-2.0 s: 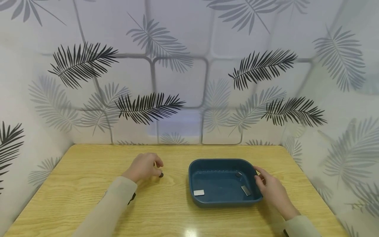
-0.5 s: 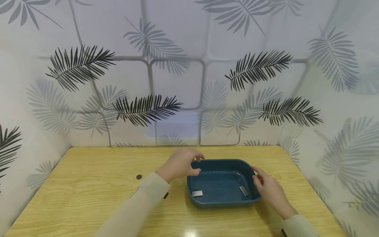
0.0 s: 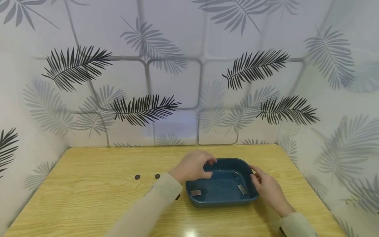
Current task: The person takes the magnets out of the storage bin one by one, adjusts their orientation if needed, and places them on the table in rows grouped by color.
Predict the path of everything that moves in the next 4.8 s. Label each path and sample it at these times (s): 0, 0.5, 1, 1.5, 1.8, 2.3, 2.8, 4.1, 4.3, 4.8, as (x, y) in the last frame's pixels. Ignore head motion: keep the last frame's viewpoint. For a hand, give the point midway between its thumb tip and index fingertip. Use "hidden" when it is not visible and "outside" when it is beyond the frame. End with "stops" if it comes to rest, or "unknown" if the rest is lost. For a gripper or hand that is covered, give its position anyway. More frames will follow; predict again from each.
left hand: (214, 164) (225, 169) (229, 175) (238, 175) (240, 175) (239, 176) (230, 176) (220, 176) (219, 176) (219, 179)

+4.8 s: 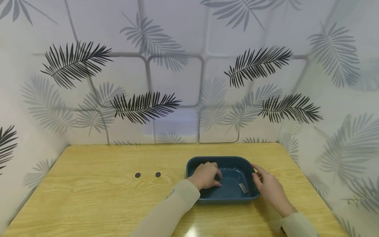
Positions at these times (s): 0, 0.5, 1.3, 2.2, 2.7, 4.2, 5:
round black magnet: hidden (221, 183) (222, 178) (206, 164) (193, 161) (177, 173) (177, 175)
left hand: (220, 178) (219, 180) (222, 175) (208, 162) (195, 158) (179, 169) (176, 161)

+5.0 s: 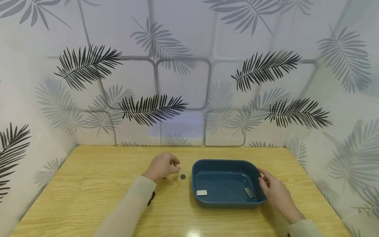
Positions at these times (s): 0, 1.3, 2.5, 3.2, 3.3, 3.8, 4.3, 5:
rectangular silver magnet: (201, 192) (201, 192) (205, 194) (216, 190) stops
left hand: (182, 163) (208, 180) (206, 188) (217, 184) (217, 184) (213, 183) stops

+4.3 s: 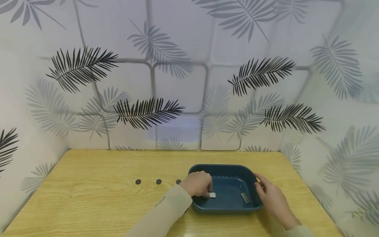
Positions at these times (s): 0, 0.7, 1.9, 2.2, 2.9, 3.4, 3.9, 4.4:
rectangular silver magnet: (211, 195) (213, 195) (200, 170) (189, 170) (159, 182) (141, 193) (139, 196) (139, 198)
left hand: (209, 189) (210, 191) (198, 168) (188, 168) (160, 178) (145, 189) (143, 191) (143, 193)

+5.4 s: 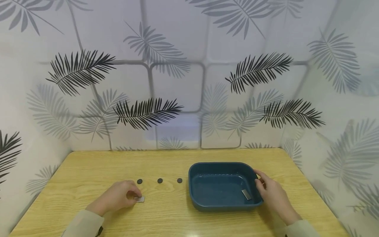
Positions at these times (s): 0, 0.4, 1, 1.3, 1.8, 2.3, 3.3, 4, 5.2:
rectangular silver magnet: (246, 194) (246, 194) (246, 194) (246, 194) (246, 194) (246, 194) (246, 194) (247, 195) (227, 188)
left hand: (145, 194) (148, 192) (162, 180) (175, 177) (198, 175) (220, 177) (241, 186) (244, 190) (227, 182)

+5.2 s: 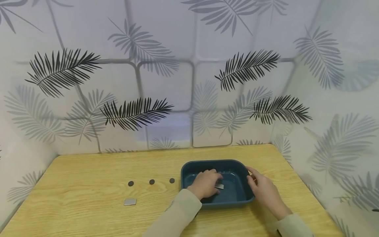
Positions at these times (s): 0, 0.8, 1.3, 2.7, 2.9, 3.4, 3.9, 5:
rectangular silver magnet: (219, 186) (221, 189) (214, 179) (173, 161) (169, 166) (165, 182) (167, 192) (170, 196)
left hand: (220, 180) (217, 183) (212, 175) (174, 159) (170, 164) (167, 178) (168, 187) (170, 191)

